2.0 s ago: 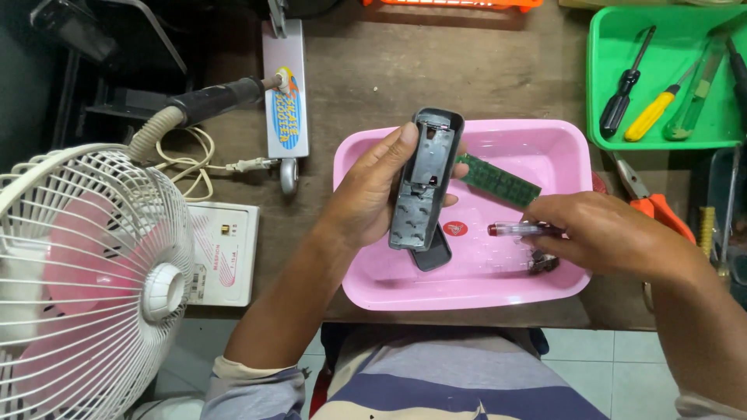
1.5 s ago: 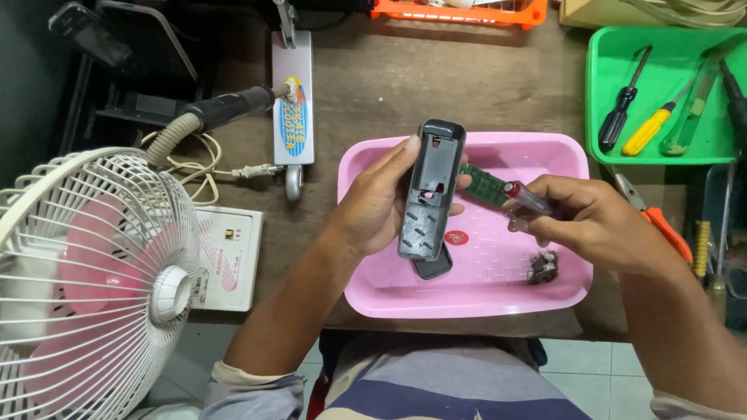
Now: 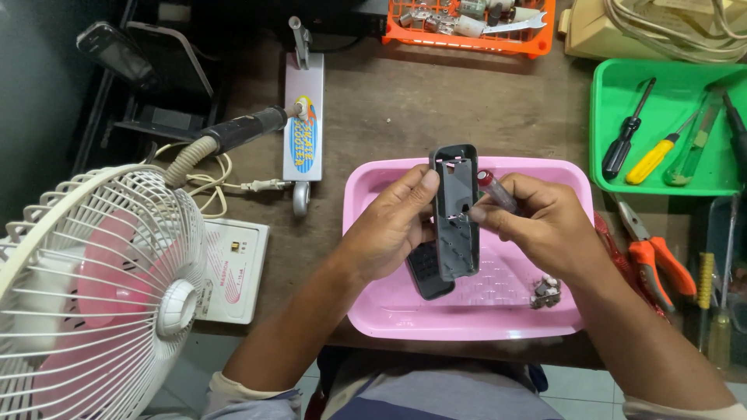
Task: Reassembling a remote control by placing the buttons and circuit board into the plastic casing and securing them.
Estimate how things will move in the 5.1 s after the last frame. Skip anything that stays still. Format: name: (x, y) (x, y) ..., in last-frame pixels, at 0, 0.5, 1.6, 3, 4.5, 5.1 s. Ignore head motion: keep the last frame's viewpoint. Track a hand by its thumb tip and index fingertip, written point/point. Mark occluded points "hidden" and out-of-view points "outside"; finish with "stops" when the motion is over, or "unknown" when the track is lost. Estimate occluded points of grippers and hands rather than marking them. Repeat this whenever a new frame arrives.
left hand: (435, 174)/(461, 174) (438, 175)/(463, 172) (457, 218)/(464, 175) (450, 204)/(462, 178) (456, 212)/(470, 179) (456, 215)/(469, 187)

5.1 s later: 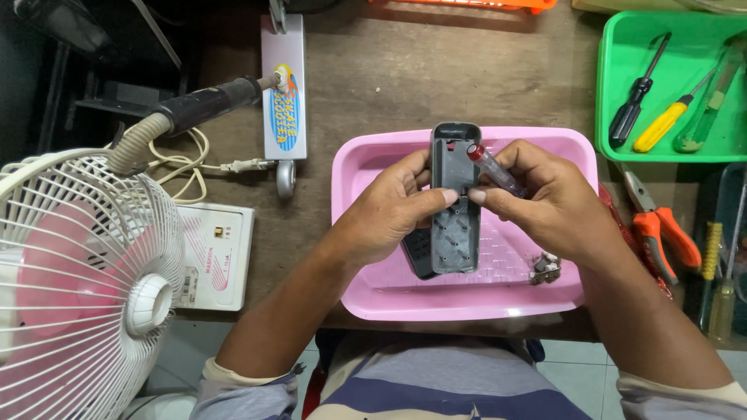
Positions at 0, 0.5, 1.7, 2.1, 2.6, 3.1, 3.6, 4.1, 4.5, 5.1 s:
red tester screwdriver with clear handle: (514, 187) (580, 164) (552, 258) (513, 264) (511, 267) (510, 265) (517, 265) (511, 266) stops
right hand: (474, 195)/(493, 189) (575, 154)/(547, 155) (546, 275)/(554, 241) (499, 279)/(507, 251) (497, 277)/(504, 257) (500, 273)/(506, 252) (509, 275)/(512, 250) (491, 266)/(503, 252) (492, 263)/(501, 252) (488, 263)/(496, 252)

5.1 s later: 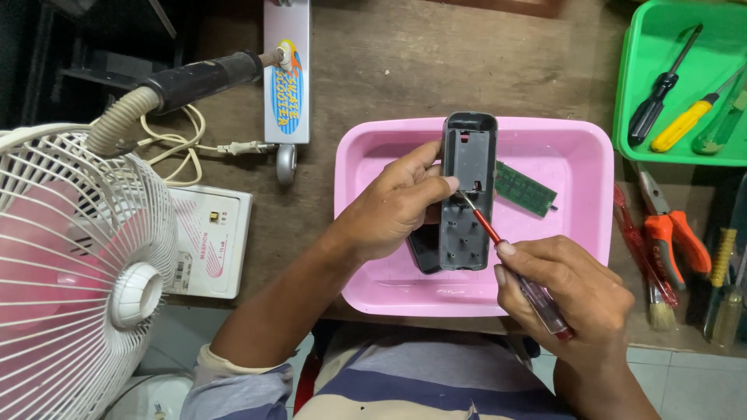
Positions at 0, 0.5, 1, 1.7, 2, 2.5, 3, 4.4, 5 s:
dark gray remote back casing: (467, 191) (468, 192) (472, 185) (543, 223) (526, 231) (508, 211) (467, 195) (473, 205) (470, 206)
red tester screwdriver with clear handle: (516, 266) (533, 268) (560, 254) (597, 262) (591, 245) (577, 244) (582, 292) (533, 285) (534, 287)
left hand: (457, 180)/(481, 156) (457, 179)/(481, 156) (457, 184)/(477, 139) (474, 222)/(553, 224) (538, 279)/(589, 272) (496, 240)/(491, 189) (456, 202)/(460, 179) (466, 211)/(464, 192) (463, 211)/(460, 189)
right hand: (496, 262)/(505, 251) (514, 264)/(530, 256) (554, 268)/(550, 241) (624, 282)/(581, 239) (594, 278)/(585, 232) (559, 278)/(572, 234) (564, 304)/(592, 286) (517, 288)/(534, 283) (517, 288)/(534, 283)

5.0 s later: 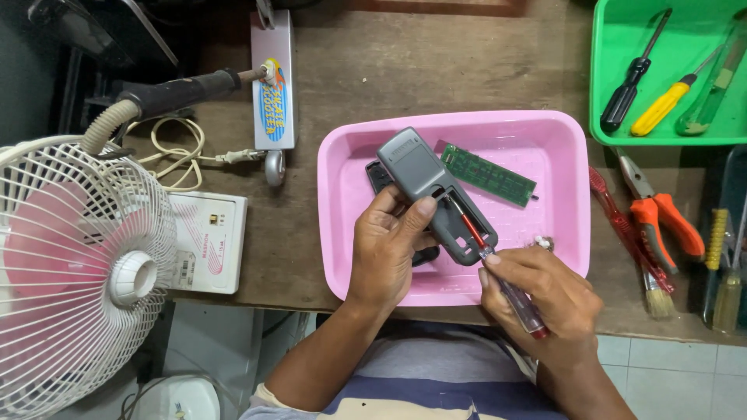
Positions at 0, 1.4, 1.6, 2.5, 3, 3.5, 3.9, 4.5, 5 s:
dark gray remote back casing: (437, 196) (440, 199) (440, 200) (441, 202) (421, 198) (421, 200) (427, 200) stops
red tester screwdriver with clear handle: (496, 267) (500, 266) (503, 267) (512, 262) (513, 259) (499, 251) (495, 244) (492, 244) (498, 244)
left hand: (426, 200)/(430, 181) (430, 202)/(434, 187) (430, 204)/(435, 187) (436, 207)/(440, 190) (414, 198)/(417, 192) (416, 204)/(410, 185) stops
right hand: (483, 270)/(492, 262) (487, 271)/(494, 262) (486, 271)/(494, 261) (494, 266)/(506, 257) (516, 277)/(513, 254) (504, 268)/(509, 251) (501, 260)/(493, 233) (498, 260)/(490, 233) (506, 259)/(498, 234)

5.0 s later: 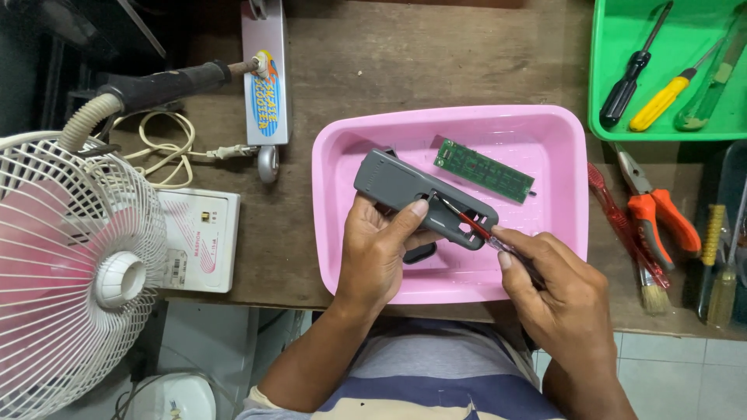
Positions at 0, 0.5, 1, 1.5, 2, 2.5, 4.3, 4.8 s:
dark gray remote back casing: (426, 198) (427, 200) (430, 201) (416, 197) (375, 191) (381, 195) (504, 205) (506, 203)
red tester screwdriver with clear handle: (497, 243) (493, 243) (499, 244) (501, 239) (607, 193) (598, 195) (643, 241) (643, 241)
left hand: (421, 203)/(410, 183) (421, 205)/(412, 186) (424, 206)/(415, 184) (411, 204)/(399, 179) (350, 192)/(356, 170) (356, 192)/(362, 170) unknown
right hand: (505, 257)/(497, 232) (497, 257)/(491, 231) (506, 260)/(498, 232) (509, 255)/(503, 227) (613, 205)/(621, 182) (596, 200)/(604, 185) (513, 255)/(553, 205) (516, 252)/(554, 204)

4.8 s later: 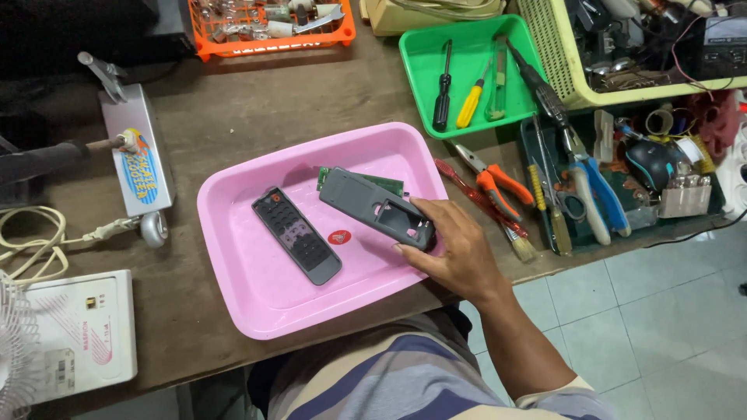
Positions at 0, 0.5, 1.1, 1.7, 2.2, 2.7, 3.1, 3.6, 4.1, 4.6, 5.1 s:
dark gray remote back casing: (377, 209) (376, 209) (312, 179) (281, 172) (289, 179) (300, 191) (304, 194) stops
green and brown circuit board: (365, 180) (365, 180) (365, 180) (356, 184) (378, 186) (388, 179) (388, 183) (390, 180) (390, 183) stops
right hand: (398, 247)/(411, 199) (400, 247)/(407, 198) (380, 188)/(369, 131) (363, 201)/(352, 169) (393, 182)/(363, 181) (402, 167)/(371, 170) (403, 171)/(371, 170) (405, 172)/(376, 171) (405, 174)/(376, 175) stops

